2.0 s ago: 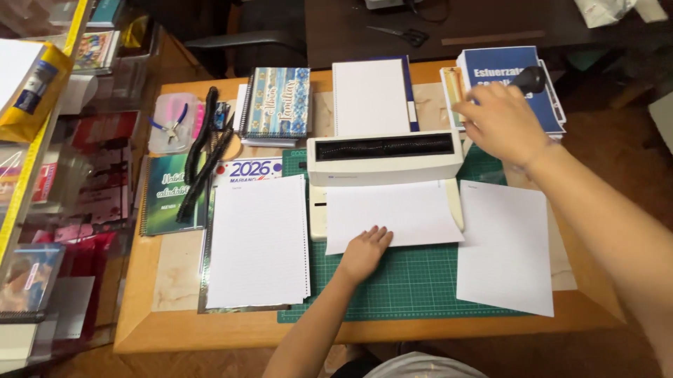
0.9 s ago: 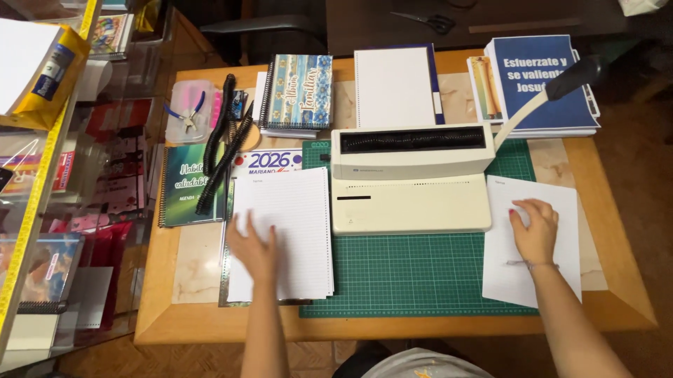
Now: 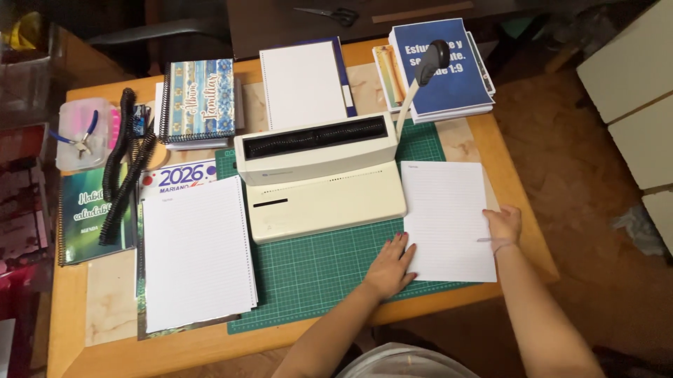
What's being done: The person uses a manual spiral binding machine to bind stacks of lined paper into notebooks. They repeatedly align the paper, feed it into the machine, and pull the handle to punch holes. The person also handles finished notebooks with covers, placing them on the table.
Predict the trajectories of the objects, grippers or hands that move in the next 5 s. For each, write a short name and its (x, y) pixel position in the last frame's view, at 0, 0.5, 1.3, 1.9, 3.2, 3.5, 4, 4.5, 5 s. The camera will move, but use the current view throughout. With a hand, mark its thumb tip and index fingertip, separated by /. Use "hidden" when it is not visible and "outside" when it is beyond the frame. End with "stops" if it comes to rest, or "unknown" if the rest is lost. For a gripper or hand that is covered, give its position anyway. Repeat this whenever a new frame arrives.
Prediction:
lined paper sheets: (448, 220) (457, 221) (445, 210) (447, 214) (321, 180) (314, 169) (313, 177) (322, 181) (325, 186)
left hand: (415, 275)/(415, 246) (427, 287)/(421, 244) (417, 254)/(434, 234) (449, 286)/(446, 244) (291, 188)/(283, 174) (281, 185)/(274, 176) (288, 193)/(280, 185) (292, 202)/(282, 195) (294, 211)/(287, 203)
right hand: (480, 209)/(501, 203) (482, 208)/(486, 193) (467, 227)/(494, 211) (469, 212)/(487, 181) (379, 176)/(379, 163) (375, 166)/(377, 146) (371, 179)/(373, 156) (378, 188)/(386, 167) (403, 189)/(399, 189)

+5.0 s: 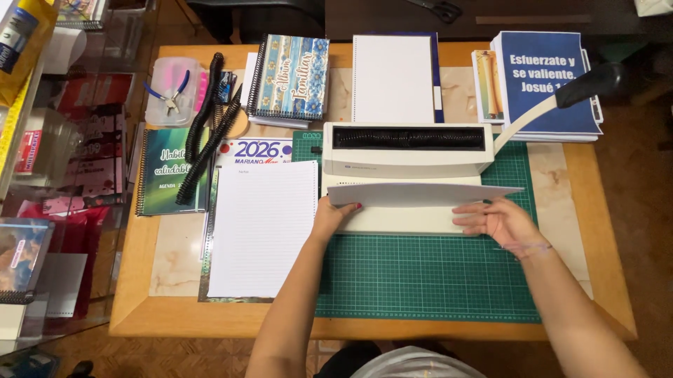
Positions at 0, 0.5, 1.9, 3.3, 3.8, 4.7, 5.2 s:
lined paper sheets: (421, 194) (420, 243) (412, 211) stops
left hand: (360, 206)/(352, 197) (341, 213)/(367, 215) (398, 232)/(390, 206) (386, 221)/(387, 200) stops
right hand: (483, 208)/(480, 207) (475, 238)/(459, 225) (462, 214)/(454, 198) (463, 217)/(458, 199) stops

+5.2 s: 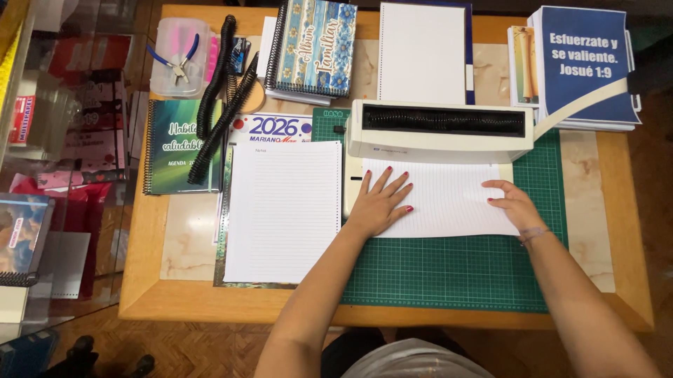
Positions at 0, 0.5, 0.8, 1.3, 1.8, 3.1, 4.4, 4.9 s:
binding machine lever with black grip: (625, 85) (625, 85) (625, 85) (625, 85) (625, 85) (618, 133) (535, 230) (615, 139)
left hand: (413, 208)/(412, 186) (414, 207)/(413, 186) (413, 207)/(412, 186) (414, 207)/(413, 186) (416, 207)/(413, 182) (415, 204)/(411, 173) (415, 206)/(412, 176) (428, 225)/(418, 176)
right hand: (490, 205)/(485, 184) (490, 206)/(485, 185) (489, 204)/(485, 183) (489, 202)/(485, 182) (490, 196)/(487, 181) (619, 156)/(611, 152) (521, 240)/(531, 219) (616, 179)/(588, 144)

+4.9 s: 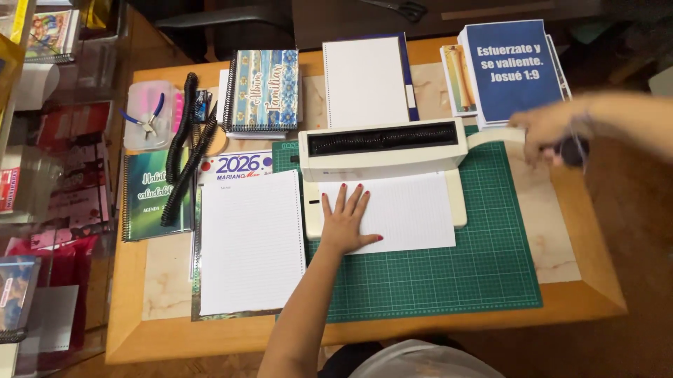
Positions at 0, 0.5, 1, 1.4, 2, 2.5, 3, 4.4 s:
lined paper sheets: (387, 214) (385, 214) (357, 214) (263, 241) (248, 244) (248, 244) (248, 244) hidden
binding machine lever with black grip: (528, 136) (507, 82) (501, 96) stops
olive notebook cover with white inner side: (365, 82) (365, 82) (365, 82) (365, 82) (365, 82) (358, 90) (364, 84) (251, 237)
left hand: (383, 238)/(369, 194) (371, 250)/(379, 222) (297, 225)/(292, 212) (227, 254)/(220, 244) (288, 171)/(290, 160) (335, 103)/(323, 95) (343, 103)/(335, 99) (192, 253)/(201, 243)
right hand: (536, 172)/(512, 143) (459, 118)/(444, 102) (474, 172)/(468, 165) (376, 206)/(367, 199) (381, 151)/(372, 141) (397, 108)/(403, 94) (397, 107)/(409, 104) (284, 220)/(293, 207)

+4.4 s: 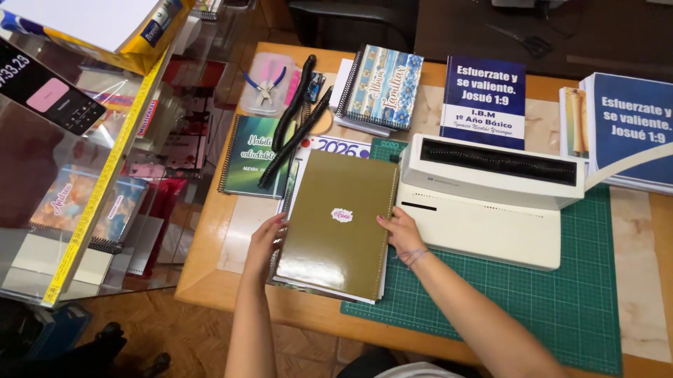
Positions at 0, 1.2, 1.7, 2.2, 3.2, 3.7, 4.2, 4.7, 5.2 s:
olive notebook cover with white inner side: (339, 223) (334, 221) (330, 218) (341, 225) (485, 195) (504, 256) (508, 283) (504, 286) (523, 290)
thick stack of punched pages: (332, 227) (332, 227) (331, 224) (341, 229) (483, 198) (508, 237) (508, 276) (504, 278) (524, 281)
left hand: (278, 222)/(284, 215) (305, 220)/(278, 208) (298, 202)/(285, 207) (296, 211)/(289, 206) (400, 222)/(390, 214) (436, 249)/(425, 234) (446, 282)/(442, 271) (447, 281)/(432, 271) (464, 289)/(438, 242)
right hand: (374, 216)/(380, 205) (352, 245)/(376, 223) (352, 246)/(371, 223) (364, 227)/(376, 216) (556, 243)/(565, 226) (554, 271)/(562, 256) (543, 298)/(554, 273) (545, 298)/(559, 281) (609, 310)/(584, 260)

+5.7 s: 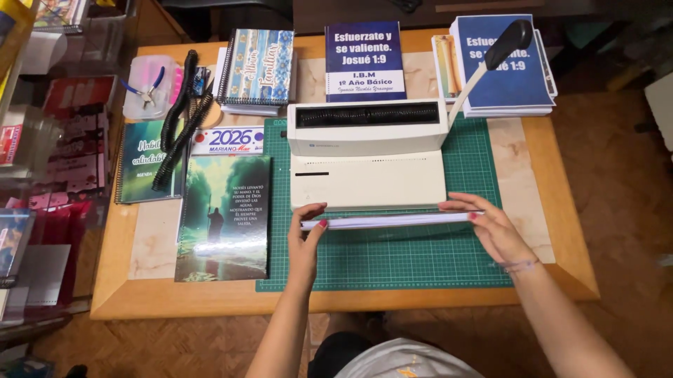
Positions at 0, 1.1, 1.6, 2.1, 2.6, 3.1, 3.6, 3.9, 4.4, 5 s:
olive notebook cover with white inner side: (393, 230) (384, 239) (356, 243) (376, 241) (395, 239) (395, 240) (392, 232) (389, 231) (388, 235) (388, 241)
thick stack of punched pages: (393, 220) (383, 229) (362, 231) (331, 228) (394, 221) (394, 228) (391, 225) (388, 225) (388, 229) (387, 235)
left hand: (326, 221)/(320, 206) (337, 237)/(328, 221) (335, 239)/(308, 206) (334, 240)/(304, 203) (336, 241)/(318, 205) (334, 243)/(321, 219) (332, 238)/(316, 233) (334, 241)/(313, 218) (337, 245)/(317, 221) (340, 245)/(314, 220)
right hand: (469, 213)/(450, 193) (424, 250)/(401, 221) (376, 266)/(342, 230) (343, 269)/(311, 229) (532, 214)/(499, 186) (526, 234)/(471, 200) (446, 237)/(448, 222) (441, 230)/(444, 213) (518, 225)/(494, 197) (505, 221)/(463, 186)

